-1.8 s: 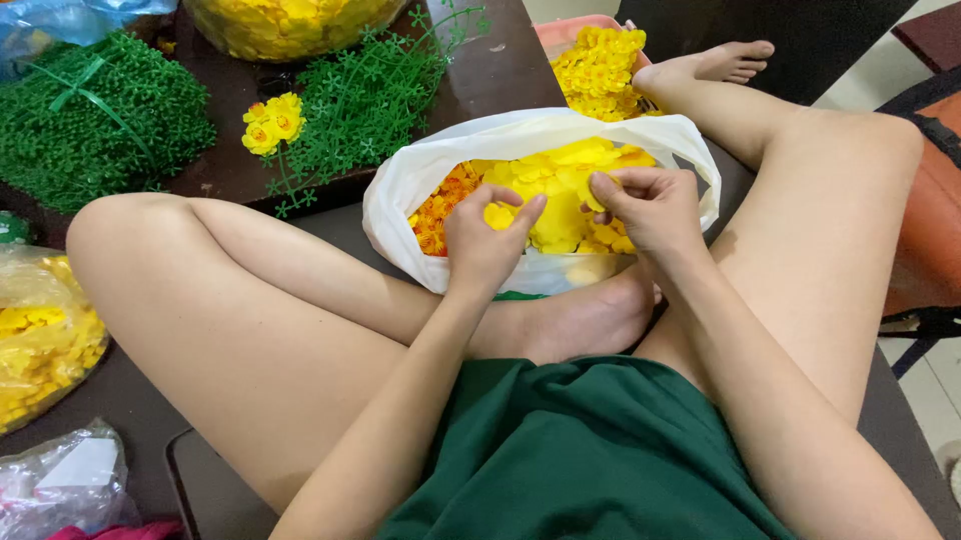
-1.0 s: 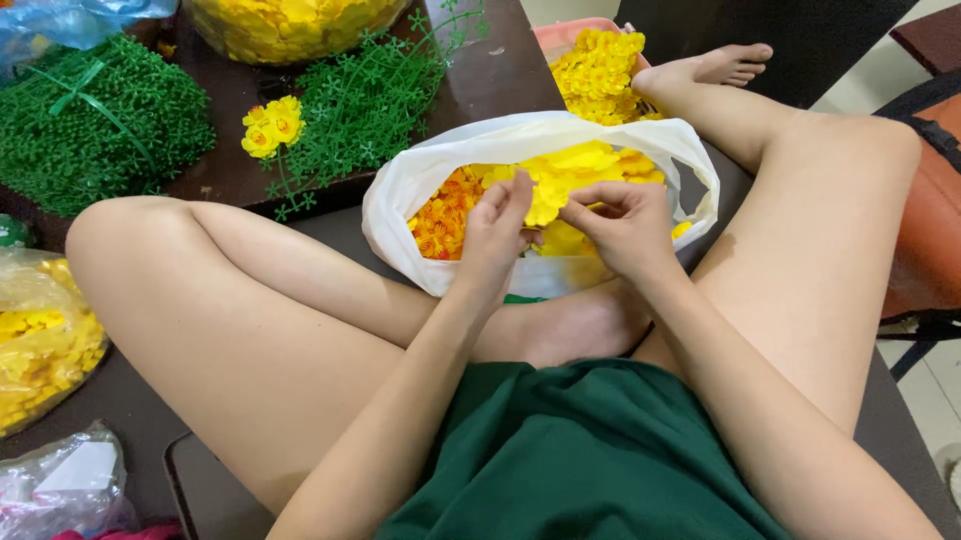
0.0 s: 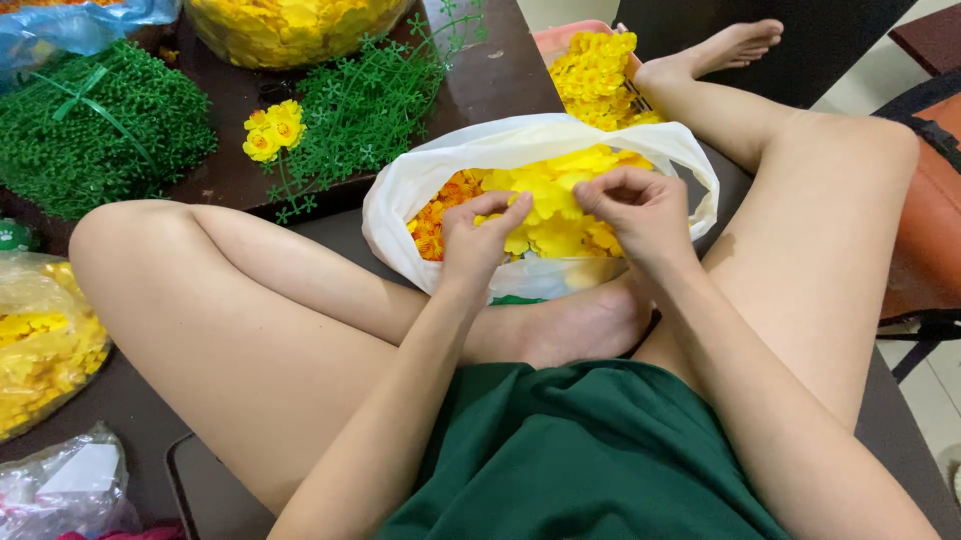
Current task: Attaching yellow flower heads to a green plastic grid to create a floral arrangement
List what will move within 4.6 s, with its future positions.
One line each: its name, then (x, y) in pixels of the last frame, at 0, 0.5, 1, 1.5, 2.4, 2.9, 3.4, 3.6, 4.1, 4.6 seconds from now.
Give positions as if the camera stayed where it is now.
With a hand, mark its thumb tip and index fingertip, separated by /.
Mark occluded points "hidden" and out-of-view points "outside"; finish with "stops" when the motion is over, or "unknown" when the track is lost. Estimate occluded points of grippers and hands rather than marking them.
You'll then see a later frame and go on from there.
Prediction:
stack of yellow fabric petals: (514, 204) (524, 214) (521, 216) (523, 213) (539, 206) (538, 201) (512, 198) (531, 198) (546, 210) (511, 197)
left hand: (528, 193)/(525, 198) (542, 202)/(536, 202) (543, 207)/(533, 211) (544, 205)/(525, 207) (545, 199)/(536, 188) (541, 198)/(527, 186) (518, 191)/(500, 183) (538, 196)/(520, 187) (543, 198)/(532, 193) (501, 189)/(499, 184)
right hand: (569, 185)/(585, 191) (539, 218)/(550, 174) (575, 190)/(567, 197) (572, 188)/(584, 192) (550, 211)/(567, 212) (540, 217)/(544, 200) (568, 191)/(581, 187) (541, 209)/(551, 177) (550, 213)/(567, 203) (566, 197)/(581, 194)

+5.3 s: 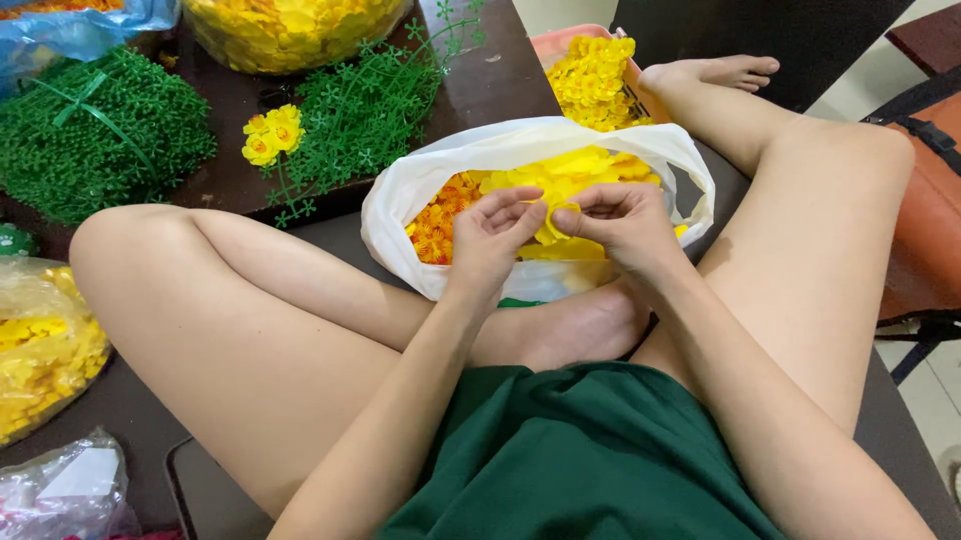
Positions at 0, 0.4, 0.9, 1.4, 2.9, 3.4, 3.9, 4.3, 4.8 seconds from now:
stack of yellow fabric petals: (550, 210) (533, 210) (540, 211) (507, 203) (523, 204) (535, 213) (541, 218) (532, 219) hidden
left hand: (548, 205)/(539, 190) (515, 194)/(509, 192) (523, 194)/(505, 187) (511, 197)/(493, 195) (523, 201)/(512, 194) (529, 202)/(522, 201) (524, 203)/(525, 201) (511, 202)/(517, 204) (478, 202)/(478, 188)
right hand: (548, 217)/(562, 206) (552, 205)/(567, 204) (560, 211)/(555, 202) (572, 194)/(588, 192) (572, 186)/(595, 168) (546, 203)/(551, 198) (553, 208)/(566, 204) (548, 211)/(557, 210) (562, 203)/(573, 200)

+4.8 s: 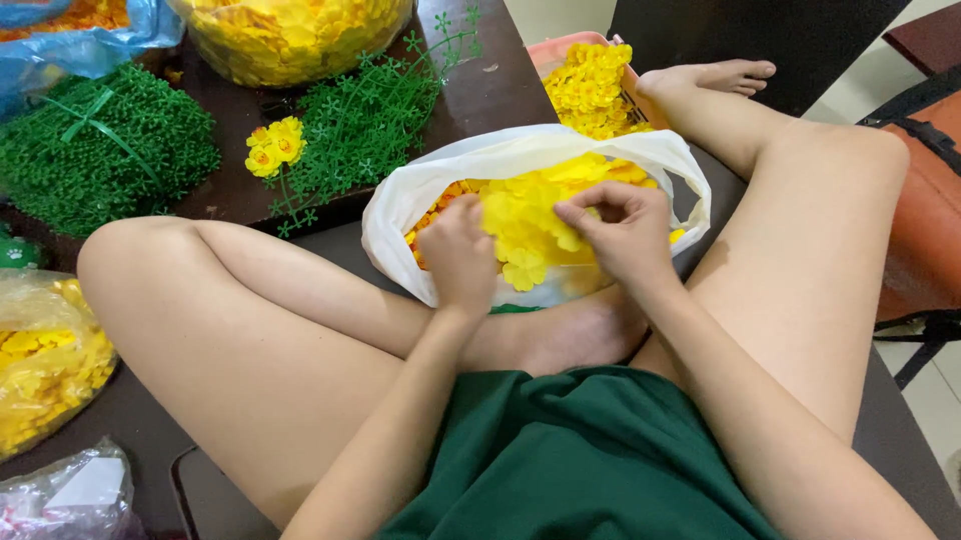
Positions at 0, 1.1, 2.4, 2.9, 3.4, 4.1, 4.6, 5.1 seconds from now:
stack of yellow fabric petals: hidden hidden (655, 181) (650, 196) (658, 177) (621, 219) (622, 219) (564, 195)
left hand: (476, 210)/(475, 196) (568, 214)/(554, 194) (514, 304)/(506, 283) (543, 318)/(536, 288) (546, 288)/(539, 284) (568, 319)/(561, 309) (579, 238)/(576, 227) (549, 193)/(561, 179)
right hand: (558, 209)/(569, 206) (650, 215)/(634, 192) (643, 187)/(660, 175) (640, 202)/(640, 183) (639, 169)/(646, 158) (607, 208)/(602, 177) (664, 154)/(604, 239) (544, 208)/(558, 212)

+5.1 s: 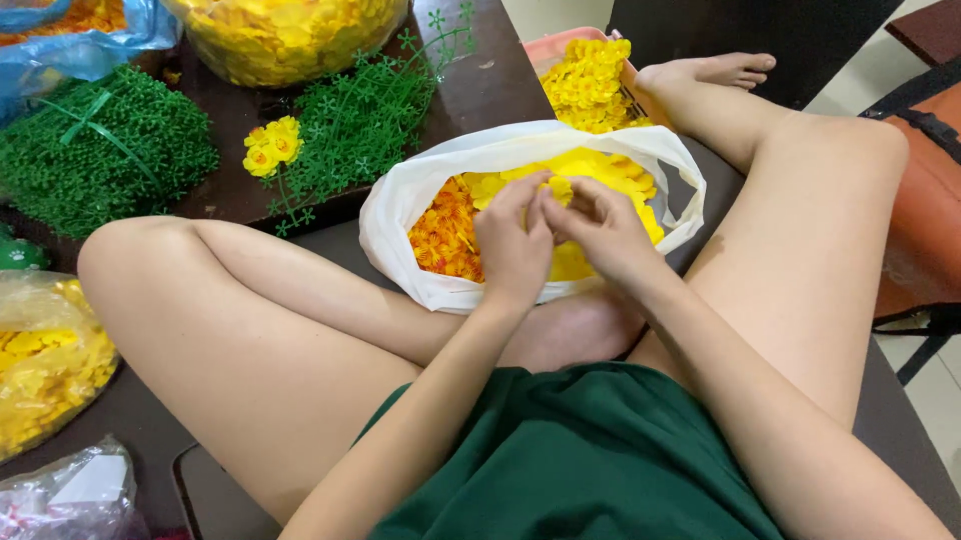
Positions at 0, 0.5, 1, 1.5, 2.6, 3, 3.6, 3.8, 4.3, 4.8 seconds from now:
stack of yellow fabric petals: (559, 191) (504, 216) (479, 229) (483, 211) (495, 226) (495, 229) (497, 225) (498, 225) (506, 223) (474, 213)
left hand: (543, 188)/(555, 175) (510, 188)/(537, 188) (449, 171)/(497, 226) (490, 185)/(493, 189) (514, 208)/(521, 209) (530, 208)/(531, 227) (534, 208)/(527, 211) (540, 209)/(527, 216) (553, 214)/(536, 215) (480, 195)/(474, 189)
right hand: (539, 203)/(553, 208) (528, 227)/(539, 226) (534, 223)/(532, 227) (542, 219)/(539, 222) (522, 229)/(537, 192) (516, 236)/(526, 214) (537, 212)/(548, 203) (549, 208)/(551, 208) (564, 189)/(554, 179) (553, 190)/(582, 151)

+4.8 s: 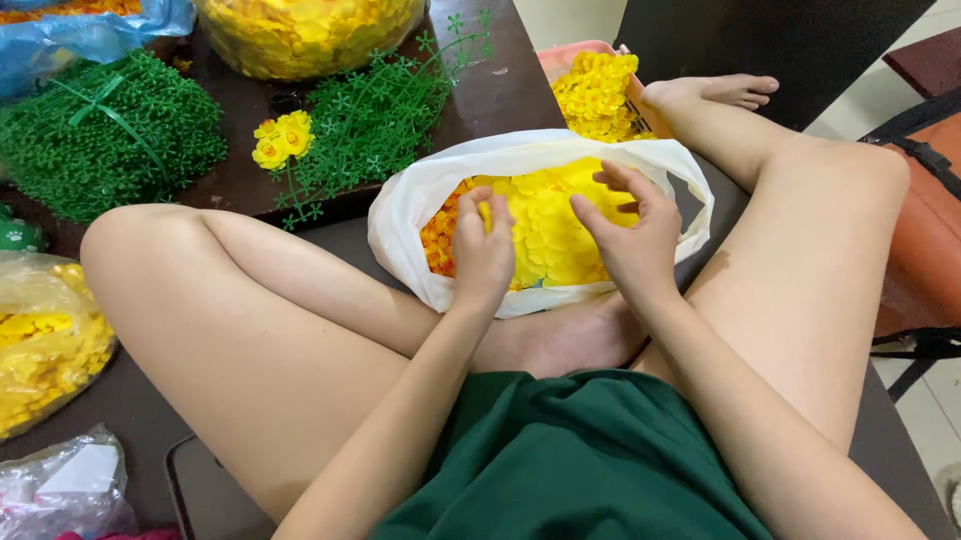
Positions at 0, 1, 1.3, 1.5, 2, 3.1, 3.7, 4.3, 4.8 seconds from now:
stack of yellow fabric petals: (488, 216) (521, 232) (513, 230) (502, 224) (505, 224) (503, 234) (507, 236) (504, 230) (517, 236)
left hand: (496, 198)/(488, 192) (557, 225)/(552, 226) (548, 222)/(543, 226) (516, 198)/(523, 204) (497, 201)/(522, 201) (542, 213)/(537, 225) (532, 213)/(531, 226) (513, 208)/(524, 216) (528, 197)/(544, 227)
right hand: (569, 197)/(600, 160) (568, 202)/(582, 202) (564, 206)/(575, 206) (572, 206)/(579, 203) (565, 206)/(575, 175) (532, 236)/(540, 218) (542, 227)/(555, 200) (563, 213)/(578, 183) (538, 232)/(545, 219)

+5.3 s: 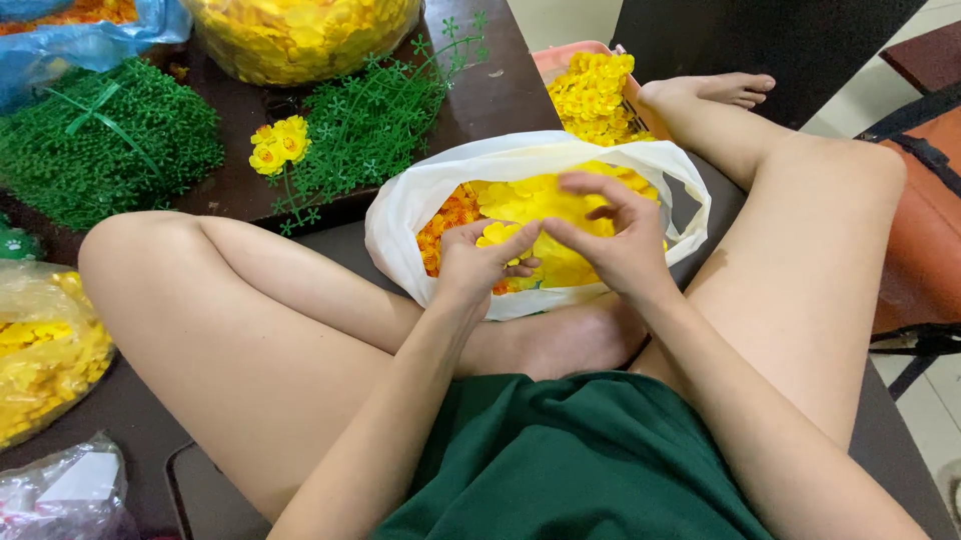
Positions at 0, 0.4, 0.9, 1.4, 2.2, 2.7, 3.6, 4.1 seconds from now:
stack of yellow fabric petals: (503, 240) (500, 238) (503, 238) (501, 230) (505, 227) (519, 232) (531, 243) (536, 247)
left hand: (544, 224)/(531, 230) (519, 198)/(527, 230) (528, 210)/(526, 219) (506, 215)/(519, 215) (505, 207)/(518, 210) (527, 213)/(532, 225) (530, 214)/(539, 252) (537, 222)/(541, 253)
right hand: (541, 227)/(561, 182) (554, 227)/(560, 218) (530, 244)/(534, 219) (568, 210)/(583, 189) (567, 205)/(573, 204) (534, 243)/(543, 216) (539, 240)/(550, 195) (538, 246)/(550, 226)

